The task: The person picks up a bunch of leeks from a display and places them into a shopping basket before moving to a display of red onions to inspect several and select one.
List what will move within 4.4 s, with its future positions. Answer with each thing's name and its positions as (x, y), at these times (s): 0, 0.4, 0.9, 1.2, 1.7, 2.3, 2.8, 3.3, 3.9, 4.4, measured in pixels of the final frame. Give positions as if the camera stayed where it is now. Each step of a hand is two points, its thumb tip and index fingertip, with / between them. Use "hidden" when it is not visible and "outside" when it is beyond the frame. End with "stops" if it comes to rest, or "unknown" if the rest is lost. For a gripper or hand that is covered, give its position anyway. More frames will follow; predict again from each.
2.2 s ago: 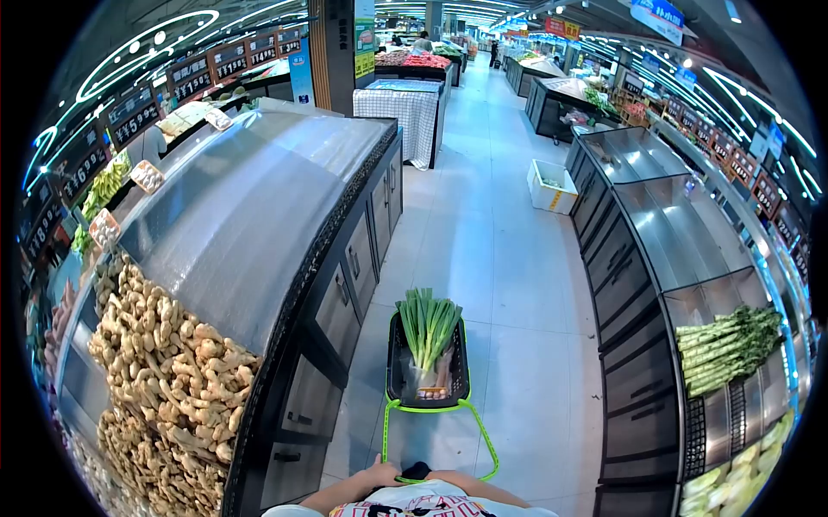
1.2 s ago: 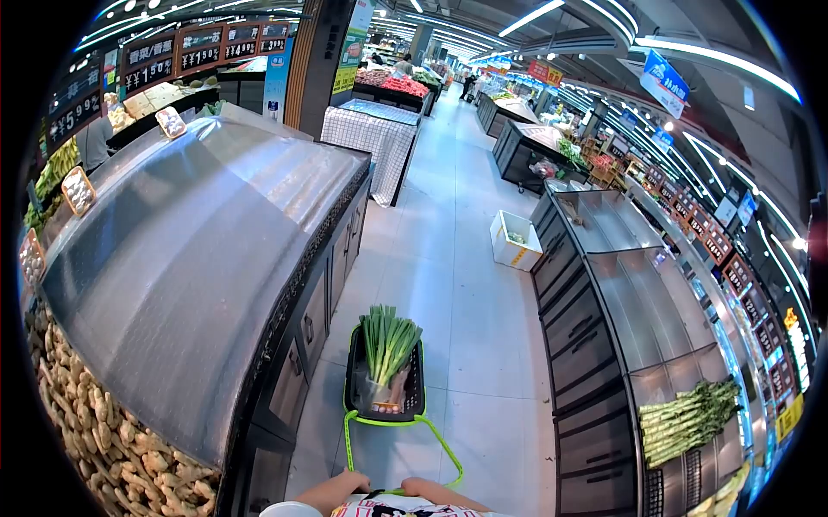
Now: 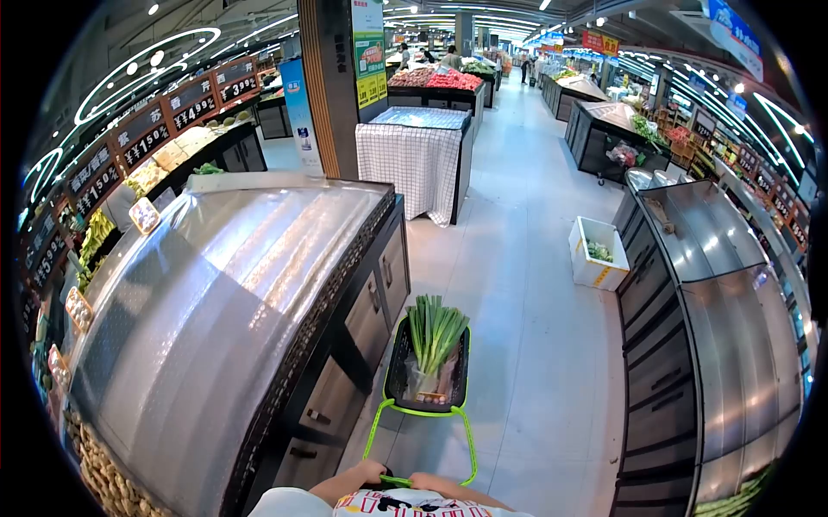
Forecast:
black basket cart with green handle: (427, 375) (425, 340) (423, 302) (431, 289) (455, 254) (461, 242) (461, 223) (466, 221) (452, 213) (453, 208)
left hand: (379, 482)/(383, 476) (397, 443)/(398, 442) (416, 406)/(413, 404) (424, 386)/(422, 389) (472, 320)/(474, 329) (499, 314)/(492, 318) (505, 267)/(499, 274) (493, 276)/(486, 279) (467, 267)/(462, 270) (509, 247)/(507, 253)
right hand: (407, 490)/(410, 490) (435, 449)/(435, 449) (446, 401)/(450, 399) (458, 388)/(461, 388) (489, 345)/(490, 345) (518, 306)/(518, 306) (518, 272)/(519, 272) (519, 263)/(518, 263) (491, 242)/(489, 245) (519, 216)/(517, 217)

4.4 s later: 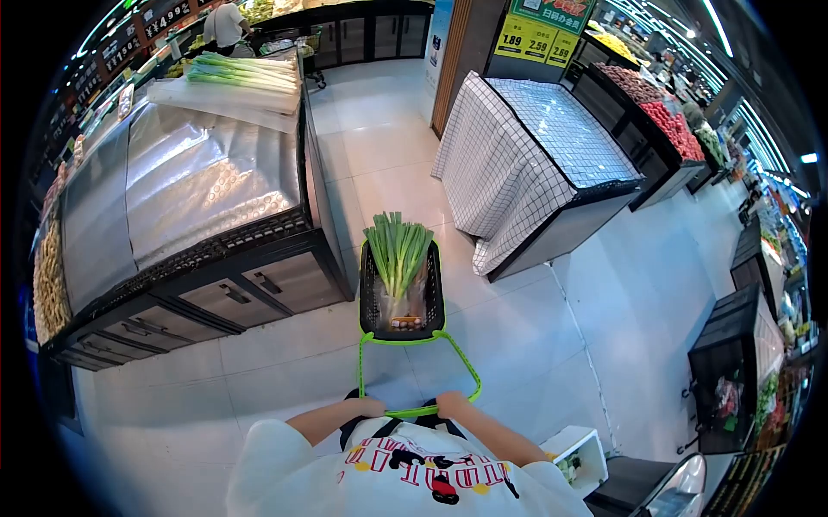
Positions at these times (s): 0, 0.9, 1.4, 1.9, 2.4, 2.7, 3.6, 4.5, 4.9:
black basket cart with green handle: (401, 300) (404, 246) (385, 208) (387, 180) (383, 146) (369, 140) (367, 99) (364, 162) (362, 161)
bunch of leeks: (399, 260) (399, 260) (399, 260) (399, 260) (399, 260) (399, 260) (399, 260) (399, 260) (373, 205)
clear plastic bag: (399, 305) (399, 305) (399, 305) (399, 305) (399, 305) (399, 305) (399, 305) (399, 305) (361, 181)
left hand: (383, 417)/(380, 415) (432, 355)/(428, 356) (412, 318)/(408, 319) (406, 277)/(404, 278) (405, 231)/(400, 232) (391, 210)/(389, 212) (357, 126)/(355, 133) (347, 167)/(333, 167) (342, 166)/(334, 168)
right hand: (441, 413)/(442, 408) (480, 337)/(482, 334) (440, 306)/(441, 301) (437, 268)/(436, 269) (431, 220)/(430, 220) (420, 207)/(422, 206) (381, 122)/(383, 123) (364, 144)/(365, 145) (359, 180)/(374, 175)

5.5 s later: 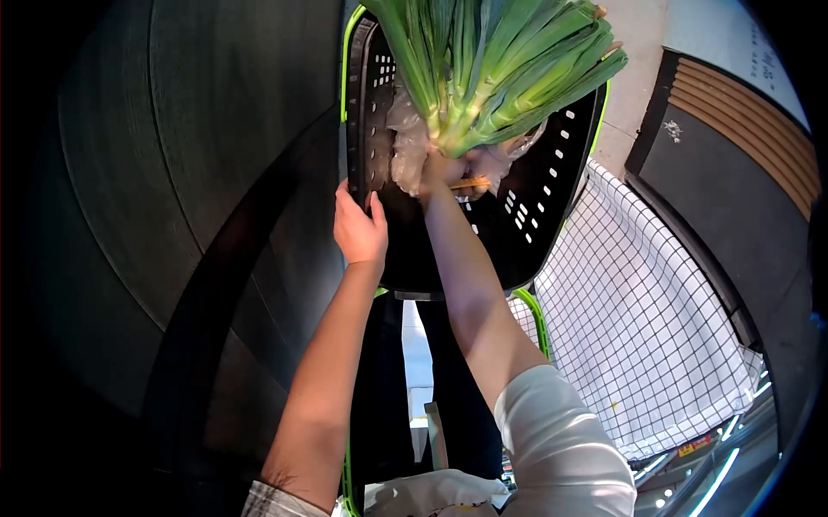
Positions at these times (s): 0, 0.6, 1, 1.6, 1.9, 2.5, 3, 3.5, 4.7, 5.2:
bunch of leeks: (472, 103) (599, 184) (768, 439) hidden hidden hidden hidden hidden hidden hidden
clear plastic bag: (420, 158) (441, 287) (485, 443) (432, 483) (423, 481) (411, 434) (316, 427) (419, 206) hidden hidden
left hand: (374, 193)/(347, 181) (375, 212)/(343, 195) unknown
right hand: (428, 143)/(452, 138) (499, 312)/(518, 272) outside outside outside outside outside (525, 357)/(530, 340) unknown

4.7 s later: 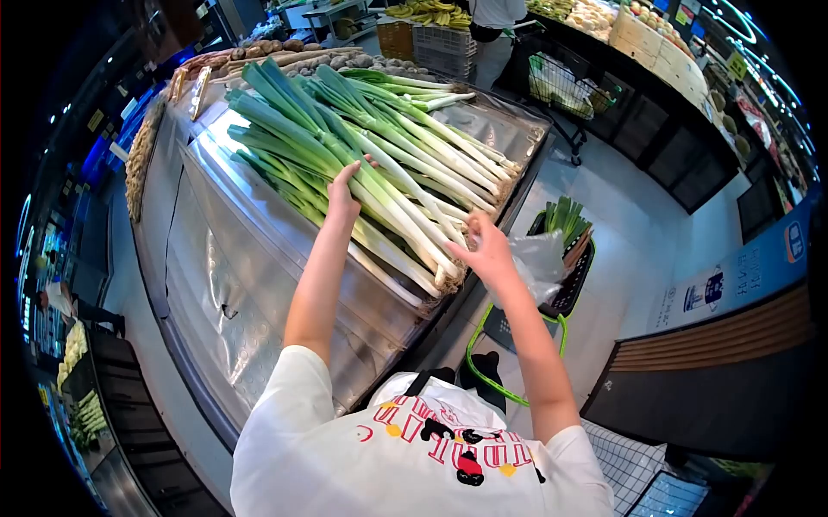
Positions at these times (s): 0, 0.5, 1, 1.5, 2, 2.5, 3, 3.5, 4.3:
bunch of leeks: (352, 181) (339, 184) (343, 190) (350, 196) (346, 199) (352, 190) (369, 194) (370, 190) (373, 174)
clear plastic bag: (534, 265) (451, 198) (465, 192) (469, 193) (469, 195) (469, 191) (477, 184) (502, 187) (538, 363)
left hand: (358, 164)/(365, 158) (358, 184)/(338, 185) (347, 198)/(346, 206) (353, 196)/(339, 207) (344, 191)/(324, 205) (372, 203)/(345, 177) (386, 191)/(360, 170) (392, 201)/(364, 176) (441, 244)/(440, 245)
right hand: (448, 244)/(471, 224) (377, 224)/(388, 207) (404, 220)/(412, 205) (410, 222)/(418, 207) (408, 235)/(411, 210) (408, 216)/(416, 198) (421, 197)/(422, 182) (451, 190)/(452, 171) (543, 344)/(544, 336)

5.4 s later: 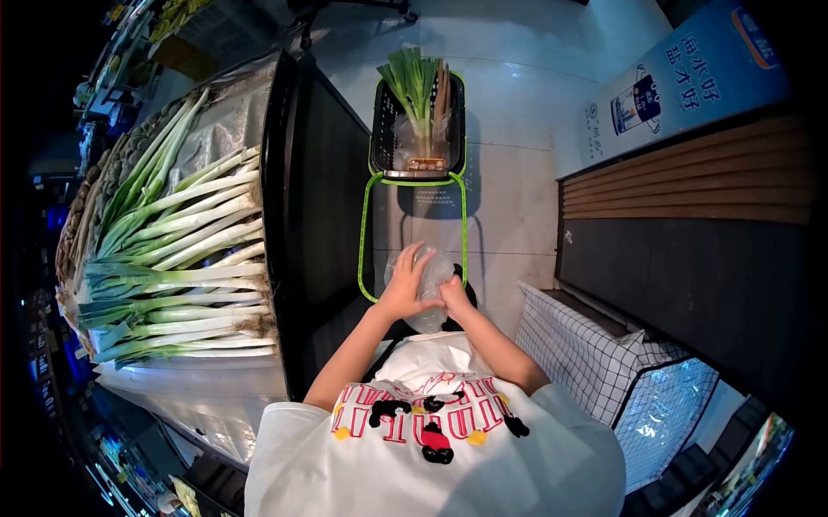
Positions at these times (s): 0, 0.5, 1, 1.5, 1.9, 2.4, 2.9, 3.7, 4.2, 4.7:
black basket cart with green handle: (418, 136) (418, 136) (409, 111) (404, 87) (400, 79) (408, 80) (414, 101) (454, 136) (449, 126) (423, 109)
clear plastic bag: (424, 282) (436, 275) (445, 211) (425, 165) (409, 167) (417, 150) stops
left hand: (439, 288)/(433, 253) (409, 256)/(411, 244) (375, 256)/(373, 256) (388, 181)/(389, 181) (388, 196)/(392, 199) (408, 209)/(406, 212) (401, 238)/(395, 238) (526, 235)/(517, 244) (566, 186)/(548, 192) (492, 105)/(470, 113)
right hand: (432, 278)/(428, 272) (433, 266)/(427, 255) (437, 183)/(432, 184) (425, 149)/(425, 142) (404, 148)/(406, 149) (419, 128)/(414, 119) (426, 239)/(440, 234) (556, 210)/(555, 204) (572, 164)/(571, 157) (503, 97)/(502, 92)

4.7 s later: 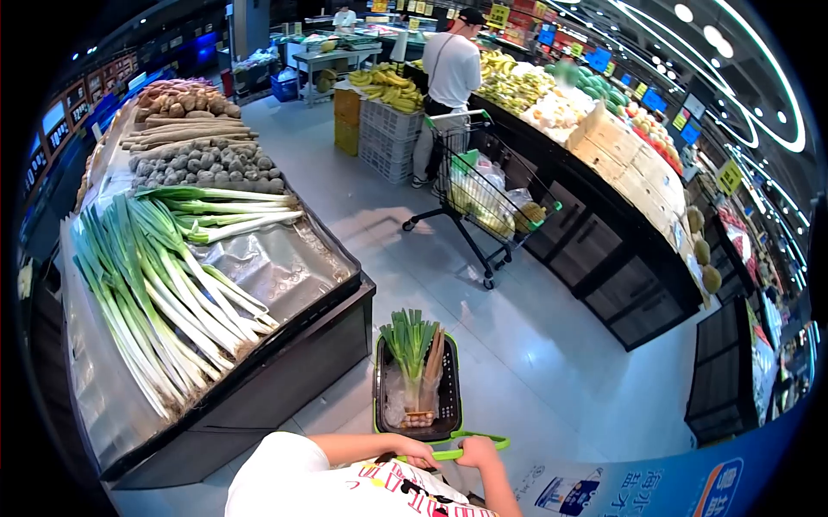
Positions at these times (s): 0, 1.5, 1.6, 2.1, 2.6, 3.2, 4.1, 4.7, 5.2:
black basket cart with green handle: (417, 390) (442, 283) (434, 269) (411, 232) (404, 216) (381, 175) (332, 153) (319, 133) (303, 129)
left hand: (441, 467)/(422, 459) (444, 387)/(433, 391) (451, 379)/(441, 383) (483, 318)/(473, 325) (465, 280)/(456, 287) (443, 220)/(437, 227) (379, 199)/(378, 201) (362, 165)/(360, 168) (342, 150)/(341, 155)
right hand: (459, 459)/(464, 452) (475, 373)/(474, 372) (480, 364)/(479, 362) (495, 298)/(496, 296) (491, 273)/(492, 271) (455, 201)/(455, 200) (404, 170)/(402, 169) (384, 143)/(382, 144) (352, 140)/(353, 140)

